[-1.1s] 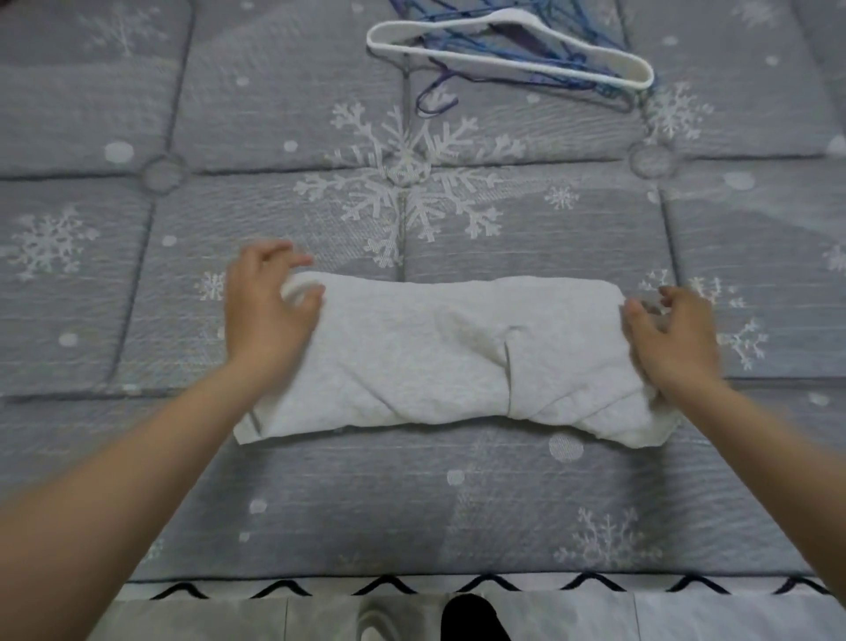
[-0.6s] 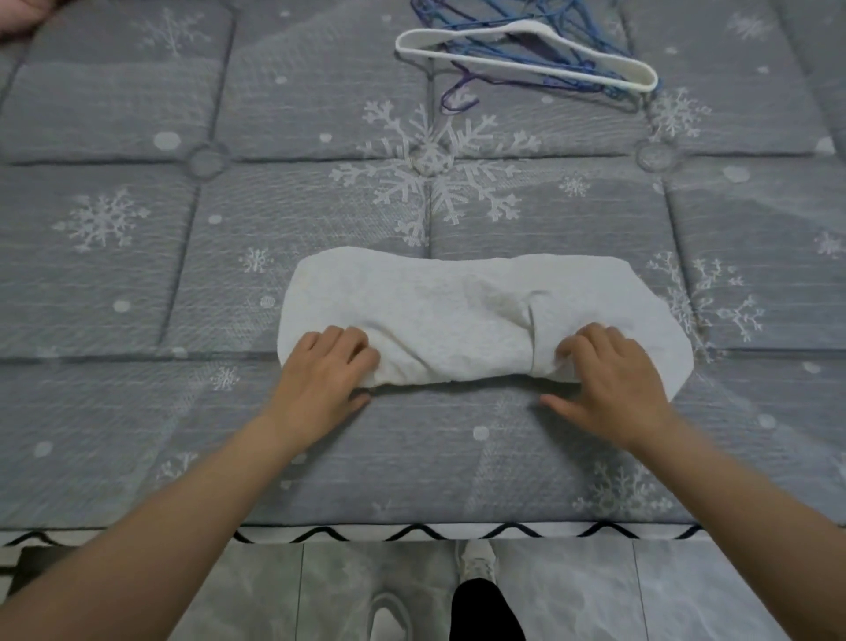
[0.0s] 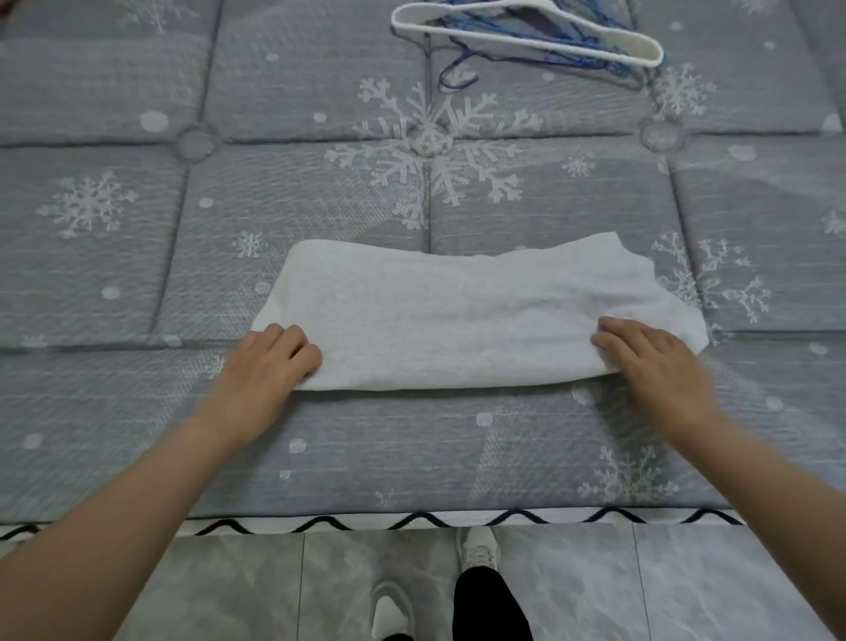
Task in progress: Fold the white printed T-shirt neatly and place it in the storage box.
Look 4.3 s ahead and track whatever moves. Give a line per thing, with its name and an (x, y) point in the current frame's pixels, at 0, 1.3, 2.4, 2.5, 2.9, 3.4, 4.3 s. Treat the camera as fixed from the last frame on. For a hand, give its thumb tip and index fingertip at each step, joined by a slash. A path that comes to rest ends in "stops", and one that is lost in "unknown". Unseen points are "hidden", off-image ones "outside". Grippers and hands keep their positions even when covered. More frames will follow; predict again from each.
white T-shirt: (469, 320) (481, 320) (481, 329) (483, 325) (491, 315) (592, 212) (503, 281)
left hand: (282, 366)/(300, 366) (423, 286)/(377, 245) (488, 285)/(476, 283) (484, 286)/(474, 285) (498, 256)/(483, 262) (600, 104)/(593, 107) (456, 284)/(426, 298)
right hand: (634, 386)/(604, 340) (536, 309)/(550, 256) (495, 362)/(485, 375) (494, 358)/(489, 365) (509, 338)/(508, 342) (701, 193)/(707, 191) (563, 309)/(555, 355)

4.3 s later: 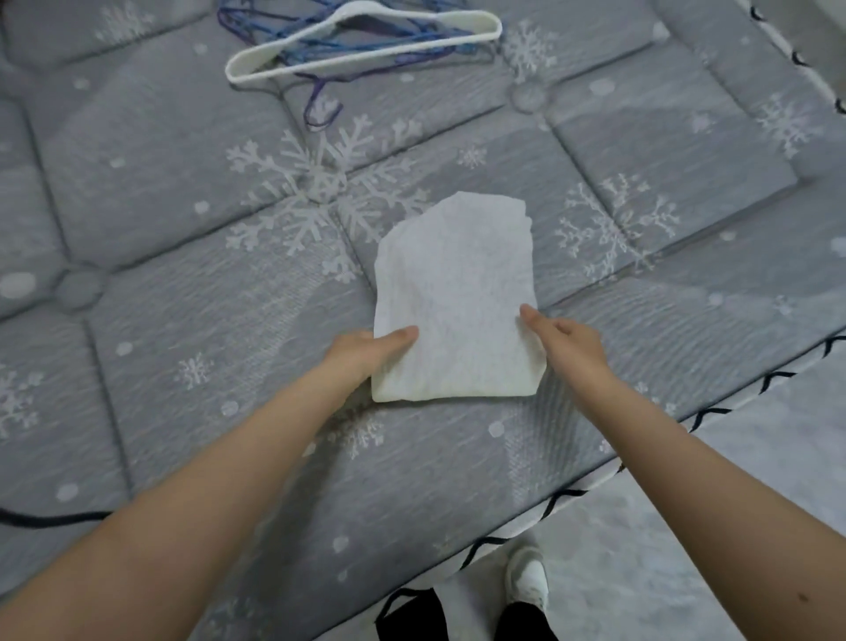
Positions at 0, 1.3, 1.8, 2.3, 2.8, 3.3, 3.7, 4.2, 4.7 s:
white T-shirt: (459, 301) (797, 325) outside hidden hidden hidden hidden hidden outside
left hand: (418, 324)/(394, 343) (819, 266)/(758, 239) outside unknown
right hand: (524, 306)/(534, 348) outside unknown

